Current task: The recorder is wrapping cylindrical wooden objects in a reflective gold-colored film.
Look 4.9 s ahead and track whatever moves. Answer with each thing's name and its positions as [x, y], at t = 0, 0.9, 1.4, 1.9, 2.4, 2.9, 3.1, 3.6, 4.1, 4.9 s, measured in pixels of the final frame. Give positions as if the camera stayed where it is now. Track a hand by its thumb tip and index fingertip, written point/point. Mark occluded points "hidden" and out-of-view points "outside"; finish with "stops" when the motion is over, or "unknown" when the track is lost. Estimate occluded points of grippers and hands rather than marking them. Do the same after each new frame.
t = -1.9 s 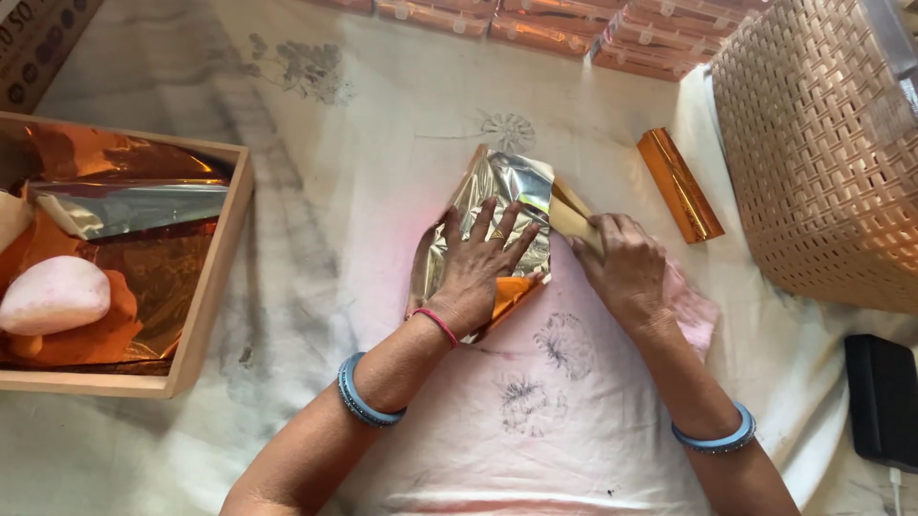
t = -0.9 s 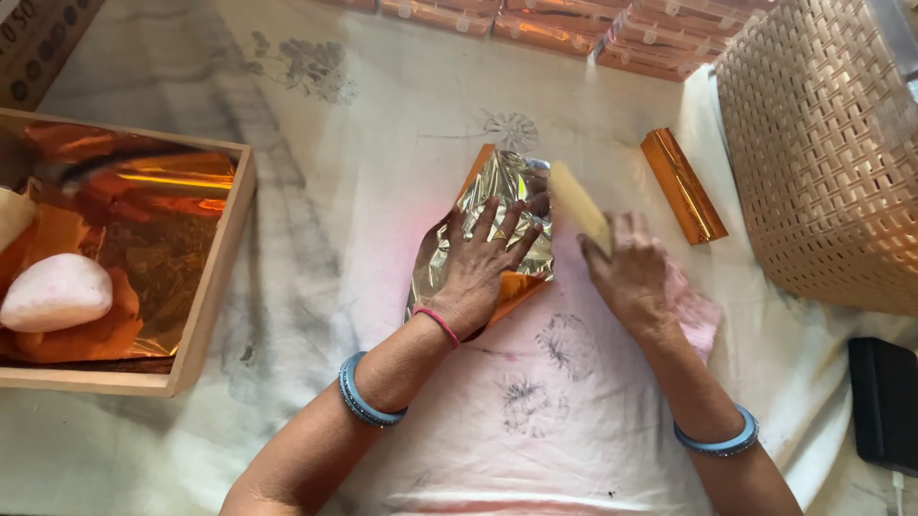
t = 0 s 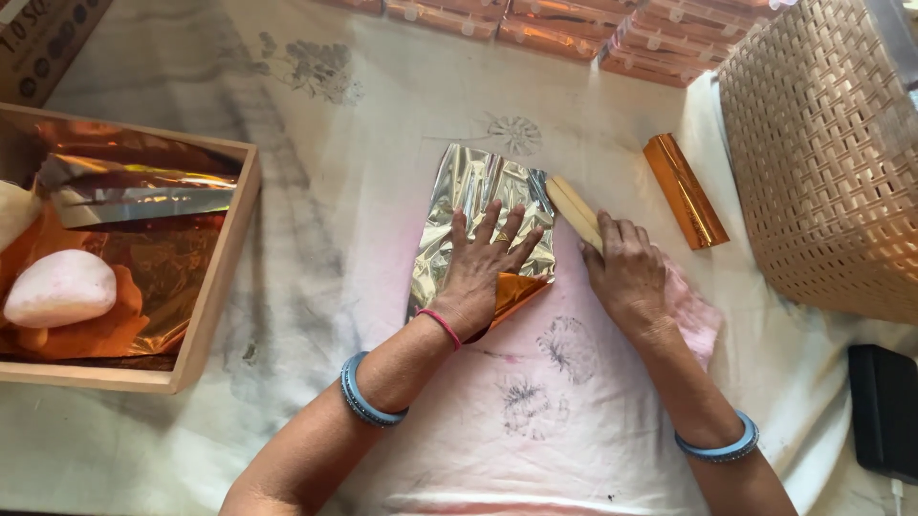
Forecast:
wooden cylinder: [579, 216] [581, 215] [580, 214] [588, 214] [593, 212] [583, 217] [588, 214] [590, 203] [521, 199] [509, 194]
left hand: [545, 281]/[540, 225] [542, 279]/[539, 225] [541, 279]/[538, 226] [543, 279]/[538, 226] [543, 279]/[538, 225] [517, 281]/[539, 227] [543, 281]/[538, 225] [524, 279]/[538, 229] [497, 286]/[539, 229] [542, 278]/[535, 222]
right hand: [583, 248]/[604, 213] [582, 245]/[609, 212] [584, 245]/[610, 211] [589, 245]/[615, 211] [595, 241]/[619, 211] [588, 245]/[609, 213] [591, 241]/[615, 210] [588, 233]/[613, 200] [538, 225]/[540, 182] [529, 215]/[523, 180]

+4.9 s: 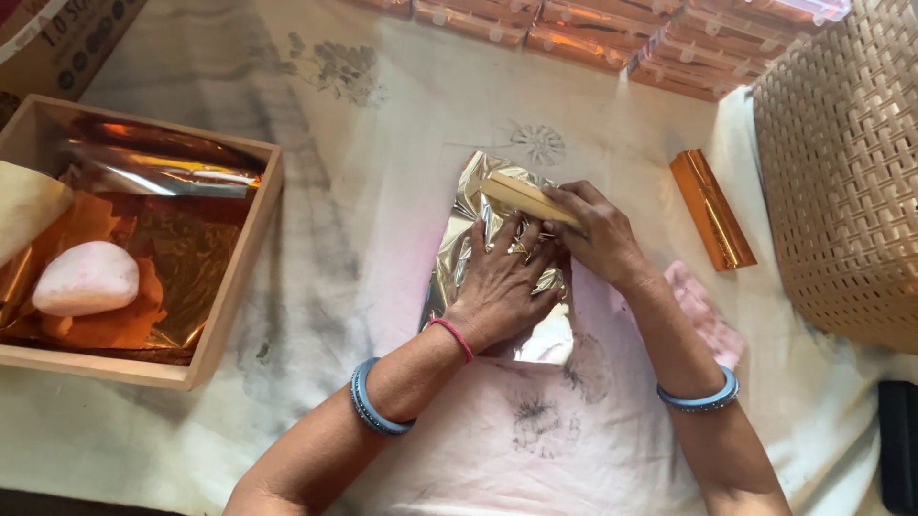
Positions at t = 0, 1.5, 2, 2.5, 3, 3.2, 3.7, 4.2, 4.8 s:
wooden cylinder: [532, 202] [526, 192] [523, 196] [515, 201] [510, 201] [512, 200] [507, 206] [515, 212] [511, 217]
gold and orange foil sheet: [499, 244] [496, 232] [499, 248] [495, 236] [491, 237] [491, 237] [492, 239] [513, 261] [503, 274]
left hand: [561, 290]/[557, 232] [534, 282]/[553, 235] [564, 292]/[562, 251] [561, 299]/[545, 247] [528, 293]/[541, 256] [535, 287]/[544, 255] [543, 301]/[538, 271] [499, 231]/[494, 226] [483, 227]/[499, 190]
right hand: [551, 225]/[548, 189] [547, 215]/[548, 183] [546, 218]/[546, 185] [541, 221]/[534, 190] [539, 212]/[532, 187] [541, 211]/[534, 189] [538, 218]/[531, 190] [528, 237]/[530, 190] [530, 240]/[529, 197]

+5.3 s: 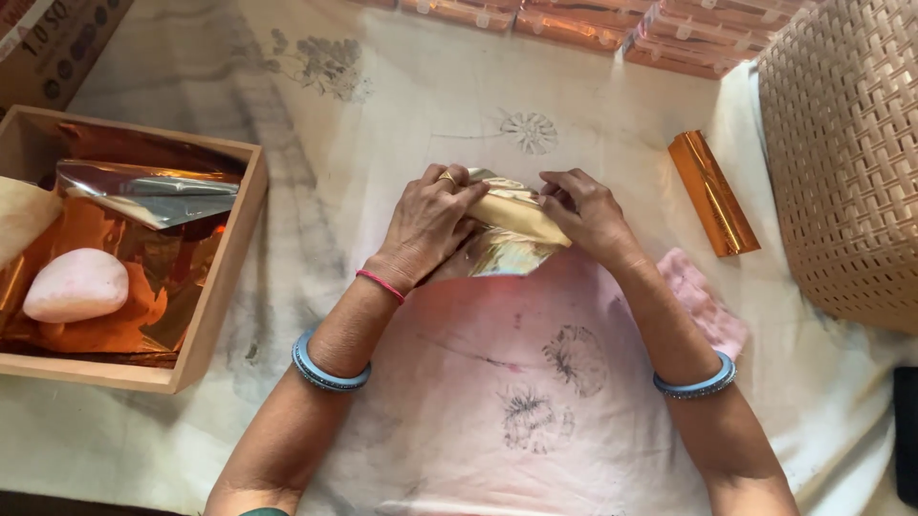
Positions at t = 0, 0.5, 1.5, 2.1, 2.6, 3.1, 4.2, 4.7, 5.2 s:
wooden cylinder: [515, 216] [515, 220] [558, 223] [562, 231] [565, 224] [565, 225] [550, 238] [549, 240] [564, 241]
gold and orange foil sheet: [505, 252] [498, 265] [559, 250] [557, 274] [561, 276] [569, 288] [568, 287] [573, 304] [570, 306]
left hand: [471, 225]/[484, 187] [477, 232]/[483, 186] [532, 243]/[541, 193] [534, 355]/[532, 325] [556, 381]/[578, 328] [551, 373]/[572, 347] [559, 372]/[576, 356] [561, 322]/[555, 302] [540, 253]/[550, 234]
right hand: [544, 200]/[545, 177] [543, 200]/[549, 193] [610, 234]/[604, 218] [591, 256]/[592, 222] [590, 249]/[592, 213] [584, 250]/[588, 213] [578, 263]/[572, 224] stops

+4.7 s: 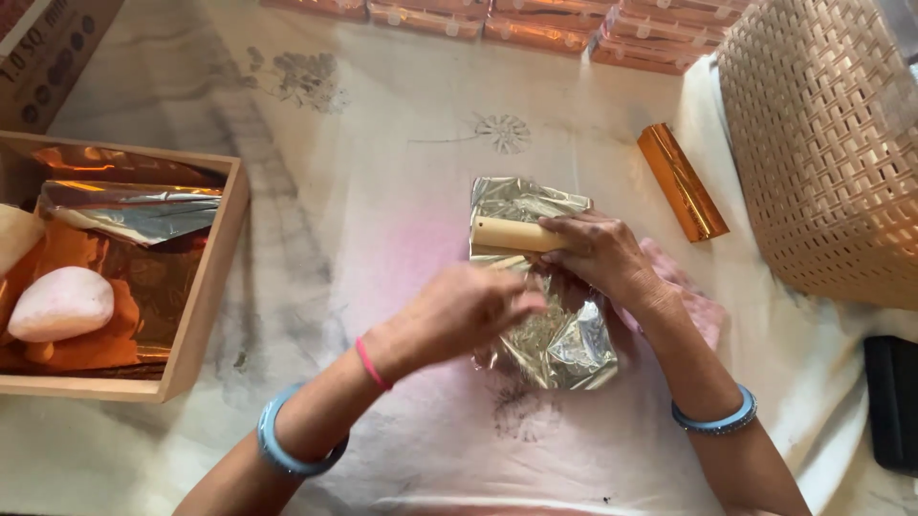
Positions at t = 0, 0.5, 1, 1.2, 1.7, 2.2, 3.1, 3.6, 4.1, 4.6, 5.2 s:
wooden cylinder: [524, 236] [537, 237] [550, 241] [549, 240] [538, 245] hidden hidden hidden hidden hidden hidden
gold and orange foil sheet: [549, 298] [547, 300] [559, 289] [565, 276] [552, 291] [547, 298] [555, 233] [540, 273] [532, 256] [539, 271] [544, 264]
left hand: [535, 316]/[529, 297] [514, 250]/[523, 231] [506, 255]/[523, 230] [503, 250]/[522, 231] [503, 250]/[518, 230] [494, 238]/[503, 206] [501, 243]/[513, 238] [506, 248]/[509, 243] [504, 243]/[510, 235] [513, 253]/[508, 244] [512, 245]/[502, 239]
right hand: [550, 259]/[545, 221] [553, 256]/[548, 217] [556, 209]/[570, 182] [552, 213]/[565, 199] [568, 251]/[558, 234] [567, 254]/[555, 239] [589, 209]/[588, 187] [569, 308]/[568, 295] [580, 279]/[563, 263] [556, 244]/[565, 234] [571, 244]/[560, 221]

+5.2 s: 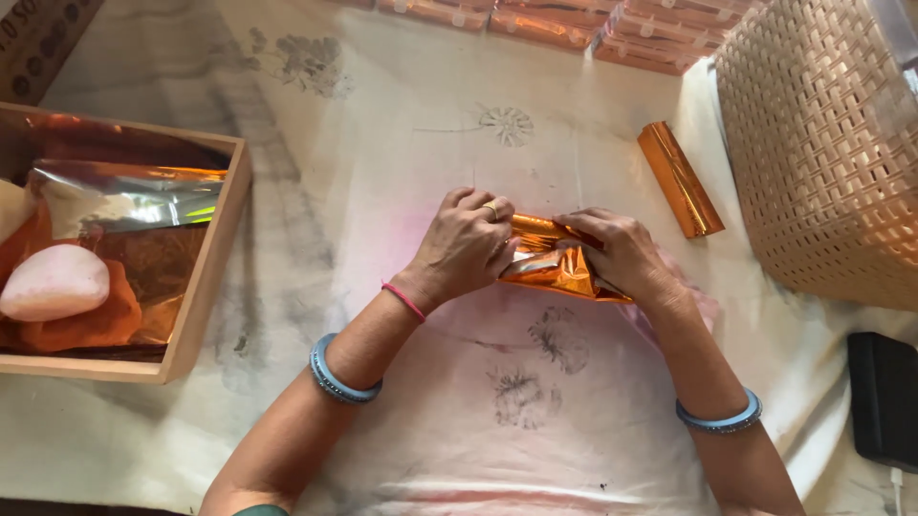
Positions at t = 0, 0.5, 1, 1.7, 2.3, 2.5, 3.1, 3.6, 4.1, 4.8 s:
gold and orange foil sheet: [545, 261] [529, 263] [518, 234] [545, 195] [531, 190] [524, 197] [571, 238] [523, 233] stops
left hand: [515, 241]/[505, 234] [486, 316]/[489, 315] [550, 361]/[566, 347] [565, 318]/[584, 295] [598, 345]/[619, 314] [628, 352]/[650, 323] [612, 202]/[605, 161] [520, 295]/[522, 294] [511, 225]/[511, 222] [518, 251]/[503, 235]
right hand: [572, 242]/[561, 218] [562, 250]/[560, 220] [556, 230]/[558, 199] [564, 228]/[556, 202] [572, 224]/[570, 199] [577, 223]/[568, 201] [566, 227]/[564, 198] [552, 229]/[558, 198] stops

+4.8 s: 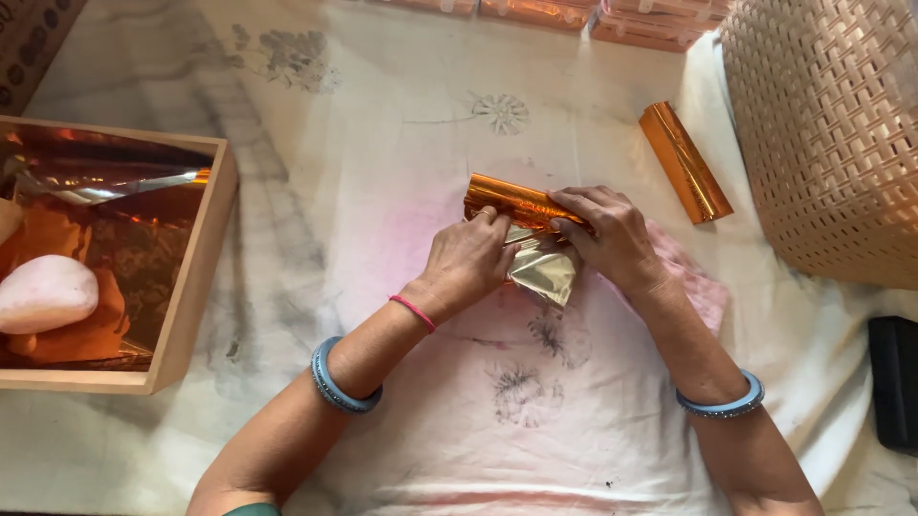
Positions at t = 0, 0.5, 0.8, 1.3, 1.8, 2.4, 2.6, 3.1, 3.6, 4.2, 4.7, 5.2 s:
gold and orange foil sheet: [528, 229] [515, 240] [519, 253] [534, 267] [544, 239] [527, 260] [530, 259] [527, 233] [528, 236] [527, 241] [537, 252] [522, 264]
left hand: [516, 248]/[501, 231] [538, 329]/[527, 305] [564, 364]/[563, 323] [512, 214]/[529, 192] [510, 225]/[522, 207] [505, 225]/[496, 202] [504, 235]/[496, 211] [501, 239]/[498, 207] [499, 246]/[501, 220] [504, 251]/[504, 221] [501, 259]/[505, 229] [501, 272]/[495, 242]
right hand: [557, 221]/[553, 192] [550, 229]/[556, 201] [550, 234]/[557, 207] [551, 237]/[555, 213] [551, 233]/[552, 198] [545, 248]/[547, 215] [548, 240]/[543, 211] [546, 249]/[544, 215] [555, 232]/[547, 211] [544, 259]/[551, 226] [562, 248]/[555, 239] [550, 293]/[538, 252]

